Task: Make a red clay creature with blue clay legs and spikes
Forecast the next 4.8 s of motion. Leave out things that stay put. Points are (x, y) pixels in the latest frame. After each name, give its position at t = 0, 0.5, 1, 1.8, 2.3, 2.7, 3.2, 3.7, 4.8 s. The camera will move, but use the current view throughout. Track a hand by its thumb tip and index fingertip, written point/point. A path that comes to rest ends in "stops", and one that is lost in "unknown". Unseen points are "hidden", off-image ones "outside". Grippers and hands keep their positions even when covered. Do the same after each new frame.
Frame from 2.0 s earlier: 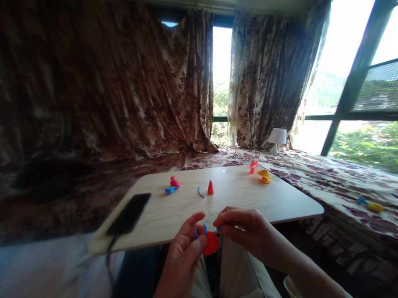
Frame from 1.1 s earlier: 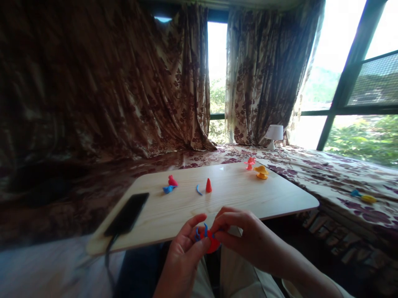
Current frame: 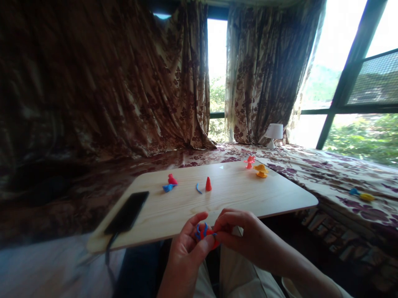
left hand: (213, 231)/(206, 213) (212, 228)/(200, 213) (213, 227)/(204, 213) (216, 232)/(206, 212) (216, 233)/(205, 213) (198, 226)/(196, 211) (199, 226)/(200, 212) stops
right hand: (216, 236)/(213, 240) (219, 236)/(213, 237) (219, 225)/(217, 234) (219, 224)/(216, 232) (220, 220)/(215, 229) (219, 215)/(218, 227) (214, 217)/(216, 239) (211, 227)/(215, 240) (217, 236)/(214, 240)

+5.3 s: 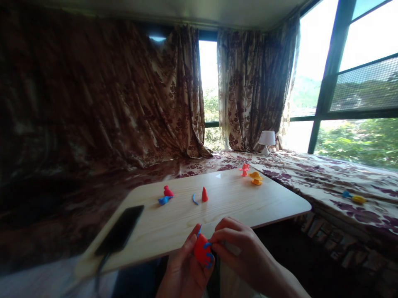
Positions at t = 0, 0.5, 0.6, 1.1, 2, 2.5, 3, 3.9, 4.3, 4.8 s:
red clay creature with blue legs: (203, 250) (202, 250) (203, 250) (197, 244) (200, 248) (204, 247) (215, 234) stops
left hand: (196, 238)/(199, 224) (196, 239)/(197, 226) (196, 239)/(198, 226) (190, 236)/(190, 222) (193, 240)/(196, 226) (196, 237)/(194, 225) (199, 233)/(196, 223) (199, 234)/(194, 221) (203, 239)/(195, 223) (204, 244)/(196, 225)
right hand: (212, 244)/(207, 250) (209, 246)/(209, 257) (209, 245)/(210, 256) (210, 246)/(210, 253) (210, 247)/(206, 253) (216, 232)/(212, 240) (222, 222)/(217, 232) (221, 224)/(213, 231) stops

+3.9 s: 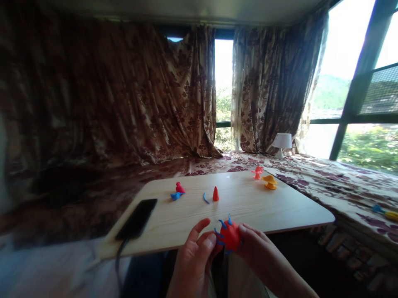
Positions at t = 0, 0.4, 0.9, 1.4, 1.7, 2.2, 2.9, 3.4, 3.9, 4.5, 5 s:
red clay creature with blue legs: (230, 236) (231, 235) (231, 236) (232, 238) (231, 240) (228, 251) (224, 252) (225, 260) (226, 234) (224, 238) (225, 246)
left hand: (216, 231)/(209, 218) (220, 236)/(210, 220) (221, 241)/(212, 222) (212, 232)/(204, 217) (215, 233)/(204, 215) (214, 228)/(209, 215) (220, 242)/(211, 217) (222, 252)/(215, 217) (214, 234)/(208, 221) (219, 235)/(221, 226) (236, 257)/(234, 235)
right hand: (238, 224)/(229, 230) (239, 225)/(230, 230) (239, 226)/(231, 232) (239, 225)/(230, 230) (238, 228)/(229, 232) (237, 237)/(231, 243) (229, 243)/(225, 252) (232, 261)/(227, 261) (230, 237)/(226, 239) (236, 237)/(229, 224) (228, 242)/(217, 235)

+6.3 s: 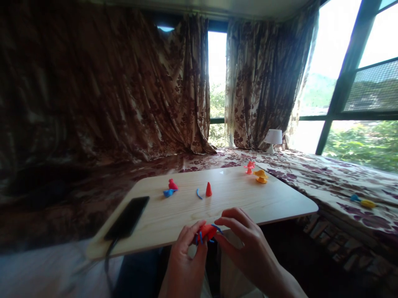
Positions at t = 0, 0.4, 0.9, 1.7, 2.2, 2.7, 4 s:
red clay creature with blue legs: (207, 233) (207, 233) (202, 235) (167, 225) (183, 223) (185, 224) (183, 195)
long blue clay strip: (198, 194) (198, 194) (198, 194) (197, 193) (198, 222) (201, 221) (223, 204)
left hand: (205, 238)/(206, 224) (210, 234)/(206, 224) (205, 232)/(199, 223) (171, 224)/(169, 218) (187, 220)/(185, 214) (188, 224)/(187, 218) (185, 195)/(185, 194)
right hand: (217, 233)/(214, 227) (221, 230)/(215, 220) (216, 231)/(214, 227) (202, 197)/(200, 201) (203, 221)/(198, 222) (209, 222)/(203, 227) (225, 204)/(221, 203)

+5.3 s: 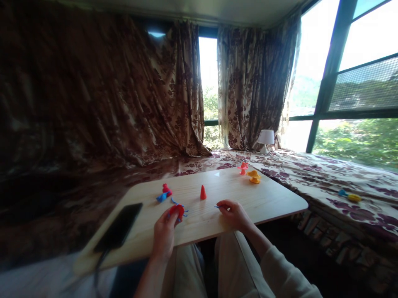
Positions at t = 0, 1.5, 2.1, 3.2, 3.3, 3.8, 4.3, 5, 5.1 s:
long blue clay strip: (217, 206) hidden (218, 214) (207, 220) (208, 221) hidden hidden (226, 223) (225, 218)
right hand: (221, 208)/(216, 207) (222, 223)/(217, 214) (224, 218)/(211, 212) (210, 215)/(204, 217) (213, 216)/(206, 218) (227, 219)/(220, 223) (237, 234)/(222, 218) (242, 239)/(226, 220) (241, 236)/(226, 218)

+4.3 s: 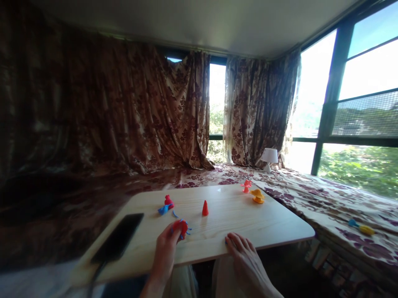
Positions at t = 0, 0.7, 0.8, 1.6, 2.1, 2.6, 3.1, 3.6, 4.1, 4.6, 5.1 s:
red clay creature with blue legs: (182, 229) (181, 229) (181, 228) (181, 232) (198, 245) (200, 250) (203, 253) (206, 260) (205, 262) (209, 260) (211, 262)
long blue clay strip: hidden (228, 244) (227, 239) (218, 240) (209, 242) (209, 245) (212, 246) (213, 252) (211, 252) (212, 251) (217, 254)
left hand: (183, 226)/(184, 225) (183, 226)/(184, 225) (183, 226)/(184, 225) (183, 227)/(184, 227) (197, 248)/(199, 234) (199, 253)/(201, 239) (203, 256)/(205, 241) (207, 261)/(209, 247) (206, 262)/(207, 245) (206, 266)/(209, 245) (206, 265)/(210, 246)
right hand: (240, 259)/(224, 239) (245, 265)/(228, 240) (243, 261)/(228, 239) (229, 237)/(226, 241) (214, 246)/(206, 244) (217, 246)/(210, 253) (218, 249)/(211, 252) (220, 253)/(212, 258) (219, 252)/(208, 243) (220, 253)/(209, 251) (227, 252)/(217, 246)

